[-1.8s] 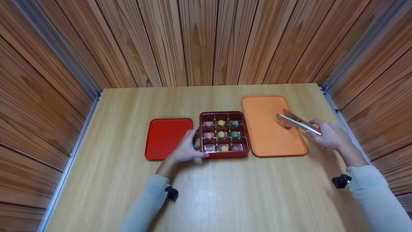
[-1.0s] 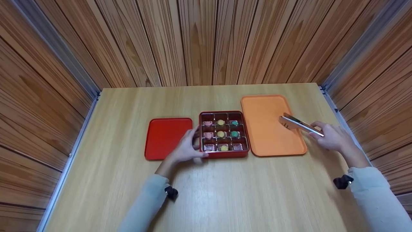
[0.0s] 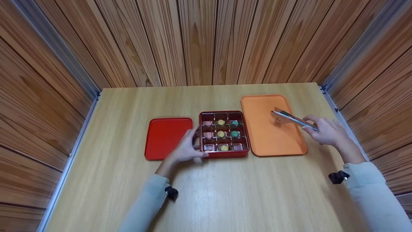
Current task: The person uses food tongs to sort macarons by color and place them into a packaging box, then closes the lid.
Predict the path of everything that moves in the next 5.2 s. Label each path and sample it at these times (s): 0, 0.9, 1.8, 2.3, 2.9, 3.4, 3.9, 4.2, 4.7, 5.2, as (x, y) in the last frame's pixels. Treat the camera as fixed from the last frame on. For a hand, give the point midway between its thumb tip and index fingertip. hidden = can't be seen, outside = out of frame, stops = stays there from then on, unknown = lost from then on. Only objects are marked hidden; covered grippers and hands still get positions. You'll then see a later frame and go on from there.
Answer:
metal food tongs: (298, 121) (278, 123) (262, 134) (260, 139) (261, 142) (260, 140) (263, 134) (272, 130) (285, 123) (297, 120)
green macaron: hidden (258, 117) (239, 132) (236, 137) (237, 141) (237, 148) stops
right hand: (304, 126) (286, 126) (273, 138) (270, 143) (270, 145) (269, 143) (273, 138) (278, 133) (292, 128) (303, 124)

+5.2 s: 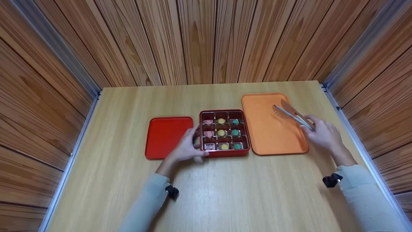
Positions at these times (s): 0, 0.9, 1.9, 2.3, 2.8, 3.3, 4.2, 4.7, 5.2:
metal food tongs: (298, 119) (312, 117) (311, 121) stops
left hand: (208, 137) (208, 137) (207, 138) (207, 138) (208, 136) (202, 127) (175, 118) (157, 126) (153, 133)
right hand: (304, 123) (317, 119) (316, 125) (316, 125) (318, 117) (300, 109) (238, 107) (210, 111) (192, 111)

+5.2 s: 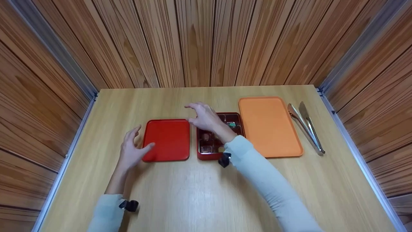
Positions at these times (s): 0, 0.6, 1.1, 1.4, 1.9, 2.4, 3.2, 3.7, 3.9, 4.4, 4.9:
red square box lid: (167, 140) (167, 140) (167, 140) (167, 140) (167, 140) (167, 142) (166, 144) (166, 138) (168, 137) (176, 133) (192, 127)
left hand: (150, 135) (151, 145) (151, 148) (151, 149) (152, 150) (156, 153) (158, 156) (159, 151) (159, 150) (167, 147) (183, 141)
right hand: (189, 113) (181, 118) (177, 123) (175, 125) (173, 130) (173, 131) (173, 133) (173, 128) (174, 127) (182, 123) (197, 118)

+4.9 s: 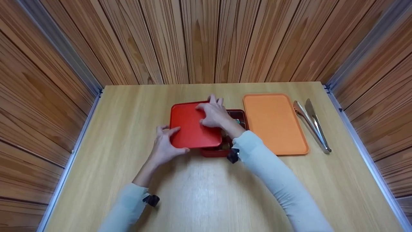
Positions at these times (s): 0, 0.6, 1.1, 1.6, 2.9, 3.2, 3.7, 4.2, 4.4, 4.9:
red square box lid: (196, 124) (212, 122) (220, 120) (222, 119) (228, 112) (227, 111) (226, 107) (226, 106) (225, 110) (223, 116)
left hand: (187, 138) (203, 134) (210, 133) (212, 133) (209, 111) (206, 107) (203, 105) (203, 107) (204, 109) (205, 115)
right hand: (201, 115) (216, 112) (226, 102) (234, 98) (243, 92) (244, 93) (244, 96) (245, 102) (245, 108) (241, 119)

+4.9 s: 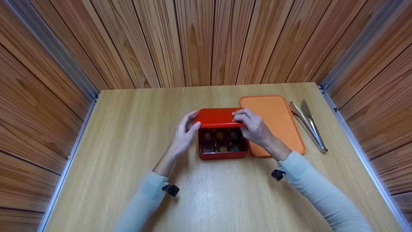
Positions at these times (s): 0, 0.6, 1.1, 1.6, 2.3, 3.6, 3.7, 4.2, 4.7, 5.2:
red square box lid: (220, 118) (220, 124) (221, 128) (223, 131) stops
left hand: (202, 118) (206, 128) (209, 136) (210, 141) (211, 138) (211, 142) (211, 142) (212, 137) stops
right hand: (239, 121) (236, 132) (234, 140) (235, 146) (238, 137) (239, 143) (239, 143) (239, 137) stops

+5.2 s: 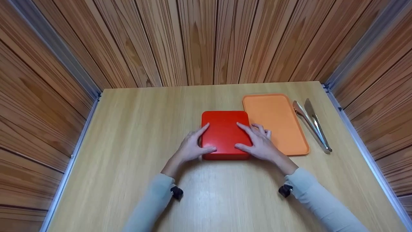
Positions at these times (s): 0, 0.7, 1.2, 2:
left hand: (216, 135) (217, 125) stops
right hand: (239, 136) (237, 122) (235, 122) (234, 122)

